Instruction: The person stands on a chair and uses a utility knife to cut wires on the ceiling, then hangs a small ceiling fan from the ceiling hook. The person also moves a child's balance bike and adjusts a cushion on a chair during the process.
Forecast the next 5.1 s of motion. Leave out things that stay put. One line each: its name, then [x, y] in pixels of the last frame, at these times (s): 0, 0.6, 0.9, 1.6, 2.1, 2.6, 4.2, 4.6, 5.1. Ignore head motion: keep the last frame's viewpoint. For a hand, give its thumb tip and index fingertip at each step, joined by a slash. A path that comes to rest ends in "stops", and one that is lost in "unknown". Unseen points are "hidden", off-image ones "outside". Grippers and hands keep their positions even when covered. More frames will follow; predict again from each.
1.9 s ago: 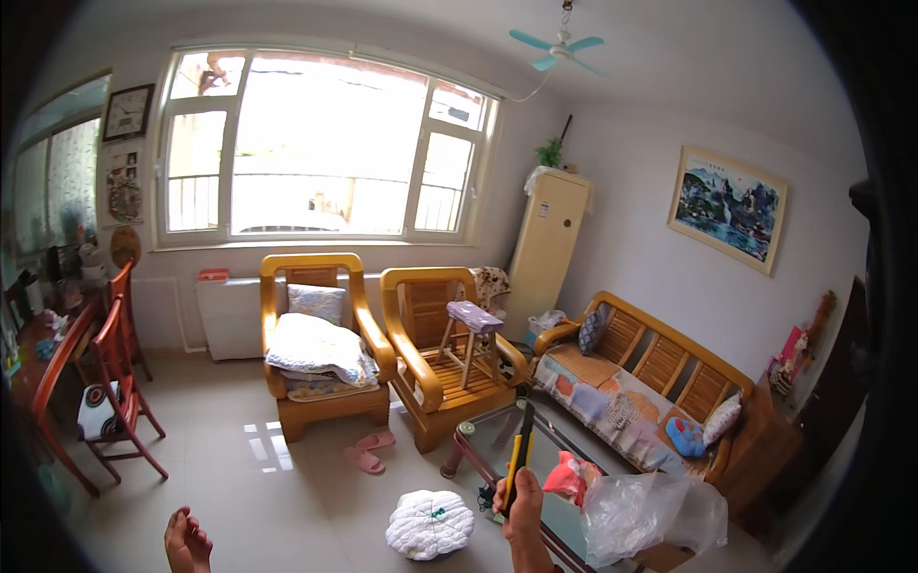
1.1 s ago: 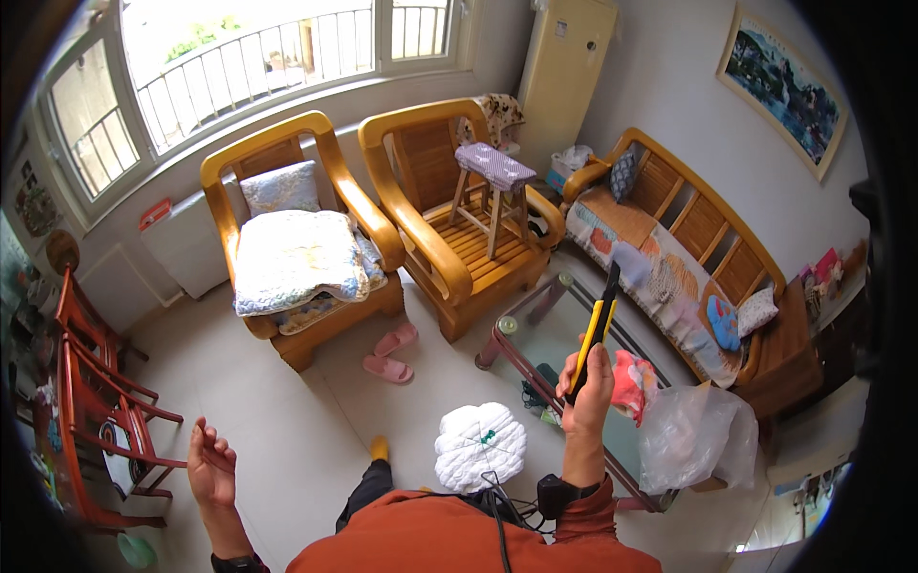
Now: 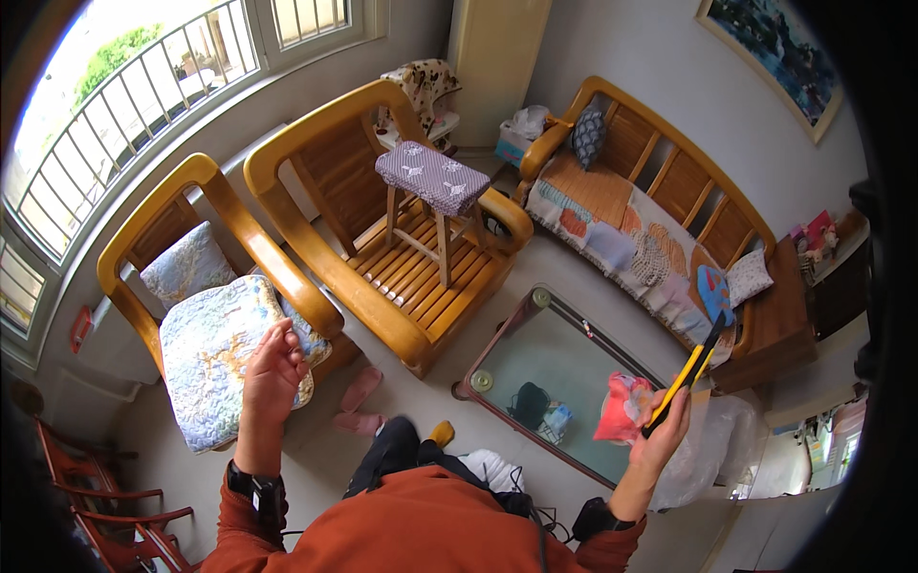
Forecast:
yellow and black utility knife: [687, 374] [674, 317] [599, 243] [582, 140] [593, 74] [610, 48] outside outside outside
left hand: [273, 335]/[284, 322] [346, 243]/[359, 235] [360, 186]/[369, 182] [377, 130]/[379, 138] [327, 90]/[332, 99] outside unknown
right hand: [686, 389]/[672, 378] [677, 330]/[661, 322] [602, 252]/[590, 253] [583, 138]/[579, 148] [594, 71]/[590, 82] [612, 45]/[606, 55] outside outside outside

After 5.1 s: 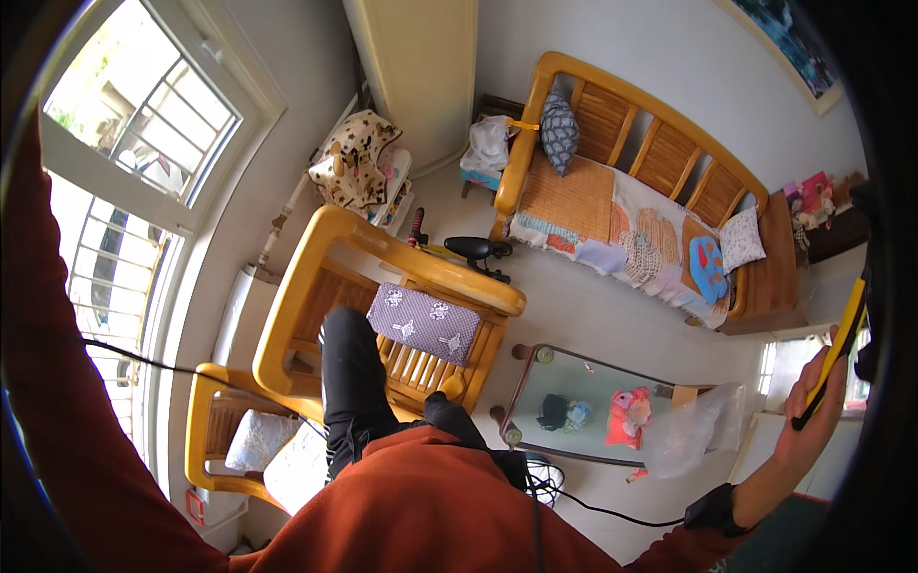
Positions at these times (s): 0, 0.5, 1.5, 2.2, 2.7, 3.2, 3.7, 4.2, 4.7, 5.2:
yellow and black utility knife: [842, 337] [739, 195] [549, 183] [590, 125] [631, 82] [699, 9] outside hidden hidden hidden
right hand: [841, 362]/[834, 327] [750, 218]/[727, 201] [554, 191]/[548, 193] [594, 124]/[588, 134] [636, 84]/[626, 95] [706, 10]/[696, 25] outside unknown

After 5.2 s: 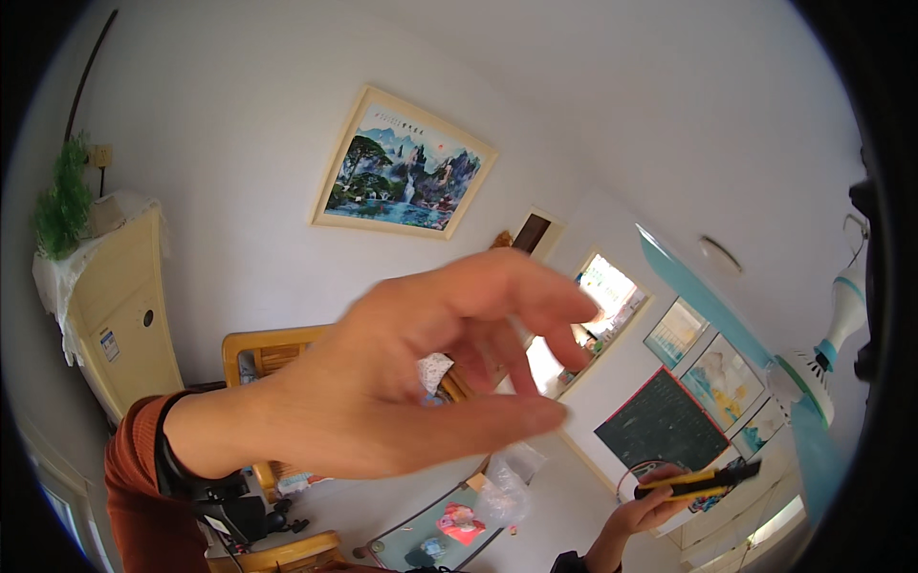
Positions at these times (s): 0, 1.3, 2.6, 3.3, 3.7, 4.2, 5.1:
yellow and black utility knife: [696, 484] hidden hidden [845, 376] [871, 284] [870, 229] [862, 212]
small white ceiling fan with blue blades: [803, 384] [805, 363] [776, 333] [778, 341] [777, 327] [783, 338] [794, 346]
left hand: [544, 435]/[580, 310] [772, 356]/[816, 313] [650, 324]/[710, 308] [657, 190]/[663, 185] [676, 159]/[665, 158] [686, 162]/[671, 153] [665, 225]/[675, 201]

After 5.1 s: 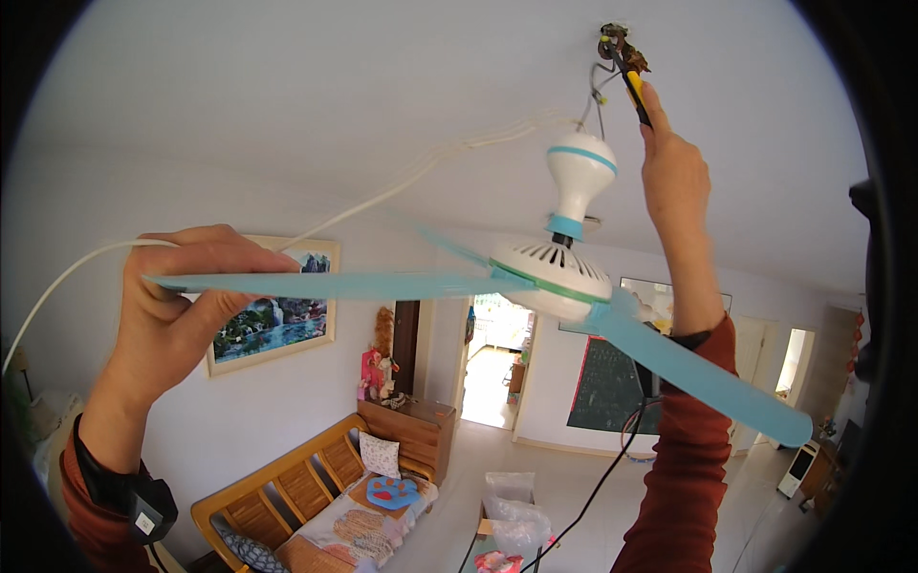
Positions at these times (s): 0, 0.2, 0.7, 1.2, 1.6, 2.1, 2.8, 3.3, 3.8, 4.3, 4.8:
yellow and black utility knife: [634, 86] [634, 81] [634, 79] [627, 72] [630, 75] [622, 67] [625, 67] [627, 75] [630, 78] [625, 69] [632, 80]
small white ceiling fan with blue blades: [551, 278] [541, 285] [516, 271] [522, 278] [521, 277] [518, 271] [534, 267] [527, 260] [541, 264] [542, 271] [540, 261]
left hand: [273, 293]/[284, 269] [270, 301]/[284, 275] [260, 310]/[280, 284] [268, 319]/[285, 290] [268, 322]/[284, 296] [264, 315]/[280, 293] [268, 318]/[295, 294] [257, 318]/[285, 292] [265, 322]/[295, 296] stops
right hand: [652, 134]/[650, 95] [645, 115]/[644, 77] [647, 124]/[649, 87] [641, 119]/[641, 82] [642, 121]/[645, 85] [637, 116]/[638, 78] stops

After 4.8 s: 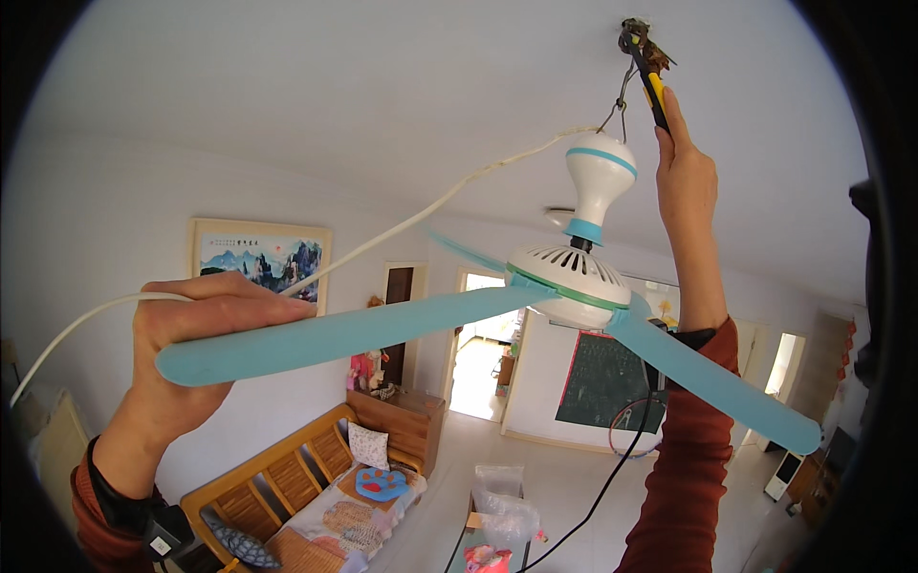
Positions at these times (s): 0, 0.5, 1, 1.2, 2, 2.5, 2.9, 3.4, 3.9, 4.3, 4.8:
yellow and black utility knife: [654, 87] [644, 76] [660, 109] [658, 105] [646, 89] [654, 108] [665, 138] [656, 139] [655, 151] [652, 145] [637, 135]
small white ceiling fan with blue blades: [568, 282] [579, 286] [583, 293] [598, 302] [595, 300] [588, 275] [582, 284] [562, 279] [591, 298] [556, 283] [552, 271]
left hand: [271, 336]/[303, 312] [280, 332]/[310, 307] [300, 343]/[335, 320] [308, 341]/[345, 317] [284, 353]/[314, 329] [297, 320]/[335, 305] [298, 320]/[328, 292] [253, 270]/[272, 247] [295, 301]/[314, 277] [349, 321]/[345, 225] [481, 291]/[497, 248]
right hand: [657, 125]/[661, 86] [655, 122]/[659, 84] [669, 157]/[675, 120] [663, 144]/[669, 107] [654, 123]/[659, 95] [660, 153]/[671, 117] [678, 150]/[672, 128] [664, 153]/[663, 130] [636, 162]/[620, 177] [627, 152]/[606, 156] [613, 131]/[591, 146]

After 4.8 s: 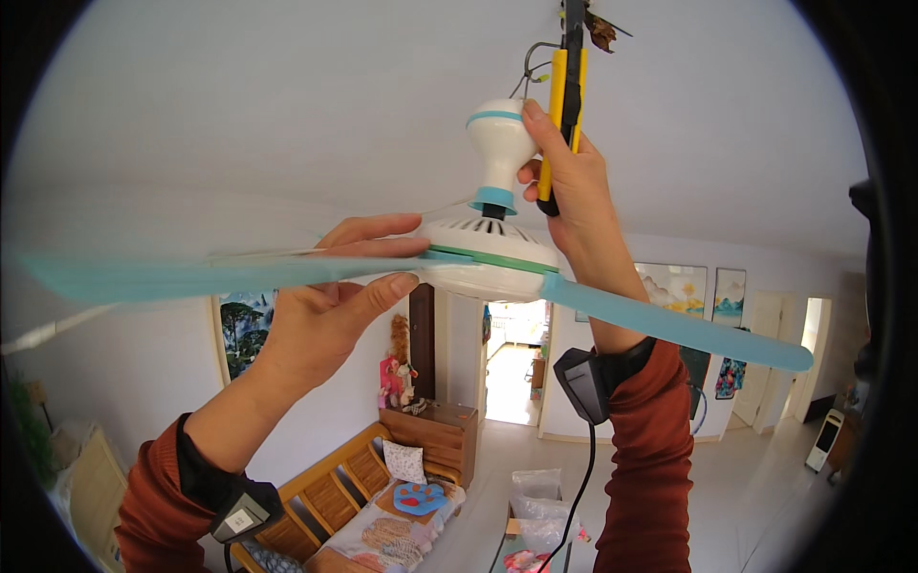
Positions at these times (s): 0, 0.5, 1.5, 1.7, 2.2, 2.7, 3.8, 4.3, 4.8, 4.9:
yellow and black utility knife: [565, 103] [578, 110] [592, 108] [588, 102] [587, 101] [579, 90] [586, 91] [602, 85] stops
small white ceiling fan with blue blades: [488, 255] [476, 233] [455, 237] [430, 225] [426, 216] [424, 218] [409, 212] [421, 214] [434, 226] [435, 223]
left hand: [408, 280]/[420, 240] [399, 222]/[415, 199] [376, 221]/[396, 197] [348, 204]/[370, 183] [349, 187]/[372, 163] [344, 192]/[371, 164] [332, 193]/[357, 172] [345, 196]/[370, 174] [363, 201]/[387, 182] [362, 202]/[386, 183]
right hand: [530, 105]/[527, 127] [560, 99]/[535, 124] [602, 122]/[605, 98] [598, 120]/[603, 96] [591, 123]/[600, 96] [583, 108]/[592, 86] [585, 132]/[604, 96] [611, 130]/[618, 90] [612, 127]/[609, 91] [619, 122]/[612, 88]

